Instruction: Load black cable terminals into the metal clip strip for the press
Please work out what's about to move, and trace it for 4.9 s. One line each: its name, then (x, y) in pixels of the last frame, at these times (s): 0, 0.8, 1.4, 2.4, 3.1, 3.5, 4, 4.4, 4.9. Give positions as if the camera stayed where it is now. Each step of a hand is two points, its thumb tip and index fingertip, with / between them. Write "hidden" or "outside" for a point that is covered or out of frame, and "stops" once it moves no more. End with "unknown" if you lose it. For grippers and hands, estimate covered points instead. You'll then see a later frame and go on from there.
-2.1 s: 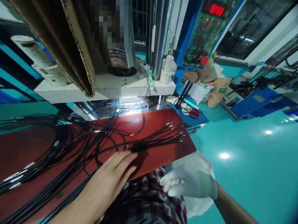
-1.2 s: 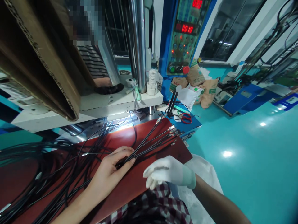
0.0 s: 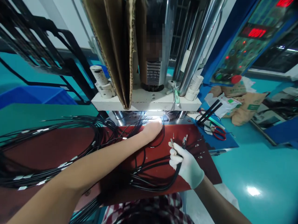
metal clip strip: hidden (151, 132) (172, 133) (160, 140) (162, 137) (163, 135) (163, 140) (163, 141) (161, 138)
left hand: (158, 123)/(158, 124) (166, 142)/(167, 142) (169, 136)/(167, 135) (169, 129)/(165, 138) (169, 131)/(164, 138) (170, 129)/(165, 136) (170, 132)/(167, 141) (170, 135)/(165, 142) (168, 131)/(164, 138)
right hand: (173, 144)/(169, 143) (179, 146)/(174, 147) (179, 154)/(175, 157) (157, 153)/(157, 158) (166, 144)/(164, 147) (168, 148)/(166, 150) (160, 152)/(164, 163) (159, 154)/(163, 163) (171, 142)/(168, 145)

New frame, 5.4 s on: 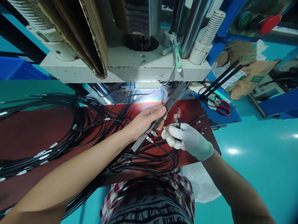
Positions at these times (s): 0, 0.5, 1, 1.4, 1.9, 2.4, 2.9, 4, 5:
left hand: (169, 109)/(164, 119) (169, 110)/(163, 120) (167, 107)/(162, 117) (166, 106)/(161, 117) (167, 106)/(160, 116) (167, 108)/(162, 117) (169, 110)/(161, 118) (170, 116)/(162, 123) (165, 112)/(164, 119)
right hand: (165, 127)/(161, 137) (158, 129)/(165, 138) (168, 122)/(167, 121) (182, 117)/(177, 115) (164, 126)/(166, 122) (161, 123)/(162, 128) (176, 113)/(171, 117) (165, 121)/(170, 131) (169, 116)/(175, 129)

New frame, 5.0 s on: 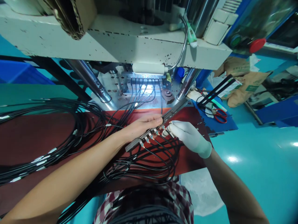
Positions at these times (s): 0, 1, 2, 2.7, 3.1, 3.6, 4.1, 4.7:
few loose black cables with terminals: (196, 139) (196, 139) (181, 138) (173, 135) (173, 135) (170, 133) (170, 135) (168, 136)
left hand: (165, 120)/(163, 127) (171, 124)/(162, 129) (167, 120)/(163, 126) stops
right hand: (169, 125)/(174, 137) (197, 123)/(203, 128) (184, 122)/(180, 124) (172, 120)/(173, 122) (174, 123)/(174, 120) (171, 125)/(171, 124) (170, 128)/(171, 124) (168, 129)/(168, 128)

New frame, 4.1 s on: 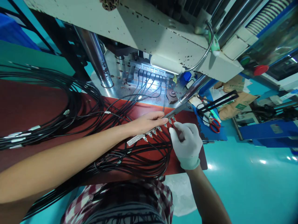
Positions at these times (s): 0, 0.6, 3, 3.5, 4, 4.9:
bunch of black cables with terminals: (141, 164) (140, 165) (158, 150) stops
bunch of black cables with molded ends: (129, 106) (129, 106) (131, 108) (127, 125) (32, 108) hidden
metal clip strip: (152, 70) (152, 70) hidden hidden hidden (151, 108)
left hand: (170, 120)/(164, 126) (170, 121)/(163, 127) (152, 88)/(153, 90) (166, 99)/(165, 105) unknown

